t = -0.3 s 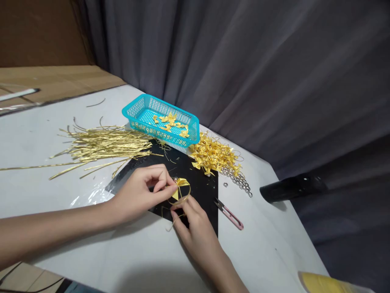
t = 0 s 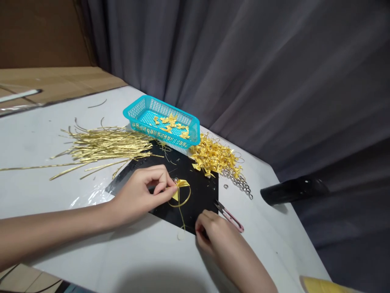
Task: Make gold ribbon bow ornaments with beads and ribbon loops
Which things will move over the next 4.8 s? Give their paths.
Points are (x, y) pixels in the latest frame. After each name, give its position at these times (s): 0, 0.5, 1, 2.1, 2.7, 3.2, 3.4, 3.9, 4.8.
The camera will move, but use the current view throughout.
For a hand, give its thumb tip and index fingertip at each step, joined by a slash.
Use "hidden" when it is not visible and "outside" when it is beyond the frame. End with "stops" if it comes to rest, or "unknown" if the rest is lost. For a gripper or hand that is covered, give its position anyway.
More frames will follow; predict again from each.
gold ribbon bow with cord loop and thread: (180, 188) (182, 188) (185, 200) (186, 206) (185, 207) (183, 205) stops
left hand: (175, 186)/(152, 195) (180, 186)/(156, 186) (185, 196)/(160, 193) (185, 203)/(158, 197) (186, 202)/(158, 198) (185, 202)/(159, 197) (185, 199)/(166, 197) (183, 200)/(167, 197) (183, 205)/(168, 201)
right hand: (207, 229)/(199, 237) (218, 220)/(210, 219) (208, 209)/(211, 211) (200, 218)/(200, 221) (199, 216)/(199, 219) (195, 211)/(200, 215) (194, 211)/(195, 212) (195, 212)/(190, 214) (190, 214)/(186, 215)

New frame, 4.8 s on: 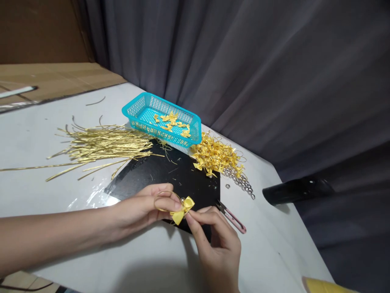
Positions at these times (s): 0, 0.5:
left hand: (185, 209)/(169, 205) (186, 204)/(179, 200)

